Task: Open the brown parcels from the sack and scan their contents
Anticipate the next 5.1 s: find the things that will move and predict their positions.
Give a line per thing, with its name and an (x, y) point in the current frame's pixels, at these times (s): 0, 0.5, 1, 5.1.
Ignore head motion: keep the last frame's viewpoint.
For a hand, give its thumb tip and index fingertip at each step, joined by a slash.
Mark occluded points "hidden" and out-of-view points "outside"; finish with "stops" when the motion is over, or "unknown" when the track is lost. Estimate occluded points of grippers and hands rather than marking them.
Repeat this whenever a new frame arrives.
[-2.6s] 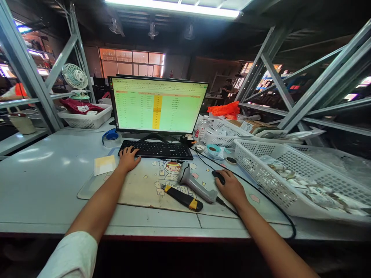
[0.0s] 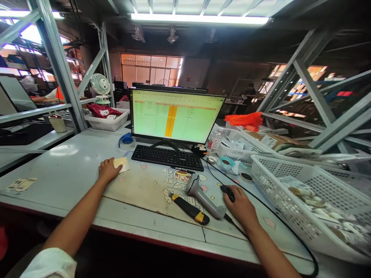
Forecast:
yellow and white paper slip: (121, 164) (117, 164) (173, 199) hidden
black computer mouse: (228, 193) (228, 192) (234, 204) (234, 204)
left hand: (121, 165)/(114, 159) (114, 160)/(113, 161) (165, 207)/(159, 196) outside
right hand: (225, 192)/(225, 186) (227, 191)/(227, 185) (174, 211)/(174, 218) unknown

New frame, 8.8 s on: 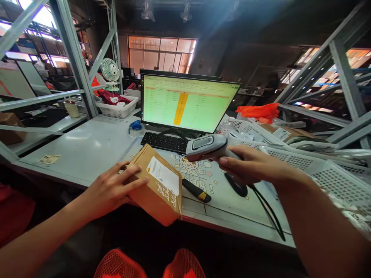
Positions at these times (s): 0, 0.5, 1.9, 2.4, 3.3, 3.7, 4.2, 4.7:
brown cardboard parcel: (154, 184) (146, 174) (133, 157) (135, 161) (144, 174) (145, 173) (149, 177) (148, 175)
grey barcode scanner: hidden (212, 171) (209, 184) stops
black and yellow utility knife: (195, 190) (195, 190) (187, 186) (160, 168) (190, 179) (194, 203) (129, 159) (155, 175)
left hand: (132, 190)/(145, 178) (137, 157)/(135, 146) (134, 164)/(134, 142) (136, 167)/(138, 147) (132, 183)/(128, 163) stops

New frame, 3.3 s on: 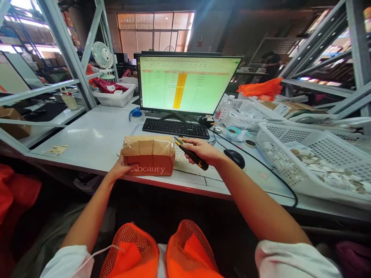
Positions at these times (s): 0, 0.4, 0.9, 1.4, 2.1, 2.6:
black and yellow utility knife: (192, 154) (196, 173) (134, 139) (167, 155) (197, 169) (197, 169)
left hand: (139, 163)/(132, 148) (139, 162)/(133, 149) (140, 163)/(133, 147) (138, 163)/(133, 147) (155, 156)/(154, 148) (155, 158)/(154, 153)
right hand: (182, 144)/(176, 139) (187, 159)/(181, 153) (133, 142)/(135, 142) (217, 151)/(208, 151) (158, 141)/(156, 135) (155, 126)/(160, 132)

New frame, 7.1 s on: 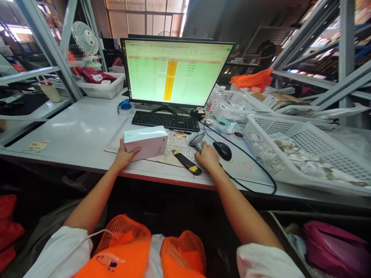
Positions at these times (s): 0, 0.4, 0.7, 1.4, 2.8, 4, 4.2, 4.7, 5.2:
white product box: (146, 143) (147, 144) (142, 143) (139, 143) (135, 146) (134, 146) (134, 146) (138, 146) (139, 145)
grey barcode scanner: (199, 144) (182, 161) (198, 142) (207, 140) stops
left hand: (140, 148)/(130, 139) (141, 148)/(130, 138) (136, 148)/(125, 139) (132, 149)/(124, 141) (130, 151)/(123, 144) (129, 150)/(122, 146) (129, 151)/(122, 145) (131, 151)/(123, 144) (132, 151)/(123, 142)
right hand: (199, 152)/(206, 143) (190, 172)/(185, 164) (198, 151)/(202, 148) (177, 130)/(177, 124) (220, 148)/(219, 143) (221, 148)/(220, 143) (220, 148)/(222, 142) stops

